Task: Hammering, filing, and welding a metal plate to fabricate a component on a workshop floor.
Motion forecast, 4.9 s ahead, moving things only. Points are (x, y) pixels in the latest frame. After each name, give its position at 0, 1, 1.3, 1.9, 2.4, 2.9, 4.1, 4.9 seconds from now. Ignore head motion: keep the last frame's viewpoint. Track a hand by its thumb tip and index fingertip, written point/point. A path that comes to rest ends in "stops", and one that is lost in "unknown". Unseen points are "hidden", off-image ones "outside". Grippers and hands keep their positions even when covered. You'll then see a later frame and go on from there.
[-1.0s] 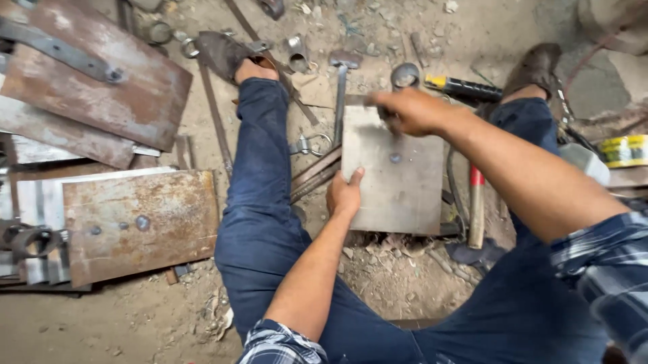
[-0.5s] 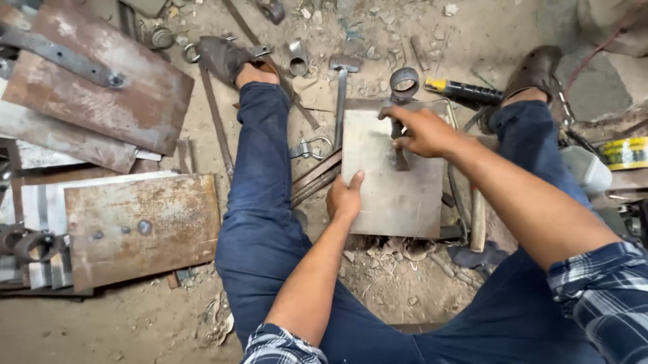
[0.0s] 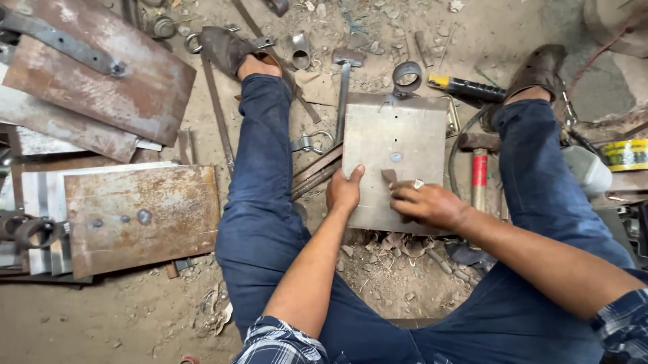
flat metal chisel: (398, 194) (397, 179) (404, 158) (398, 139) (398, 194) (395, 172) (386, 173) (405, 136)
right hand: (398, 213)/(394, 201) (397, 189)/(399, 178) (414, 159)/(404, 157) (403, 141)/(398, 131) (403, 209)/(390, 196) (423, 169)/(396, 169) (402, 176)/(393, 173) (406, 156)/(396, 154)

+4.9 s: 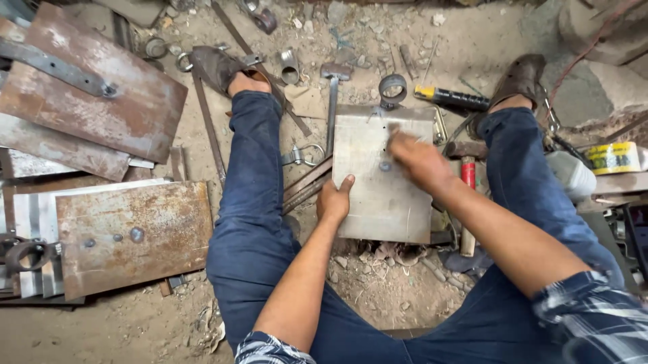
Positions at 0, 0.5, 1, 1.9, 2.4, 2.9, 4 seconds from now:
flat metal chisel: (398, 145) (381, 164) (407, 126) (406, 152) (415, 130) (404, 149) (407, 155)
right hand: (399, 164)/(389, 163) (390, 157)/(387, 150) (406, 132)/(399, 119) (406, 157)/(412, 147) (418, 133)/(433, 127) (407, 155)/(410, 142) (410, 165)/(410, 149)

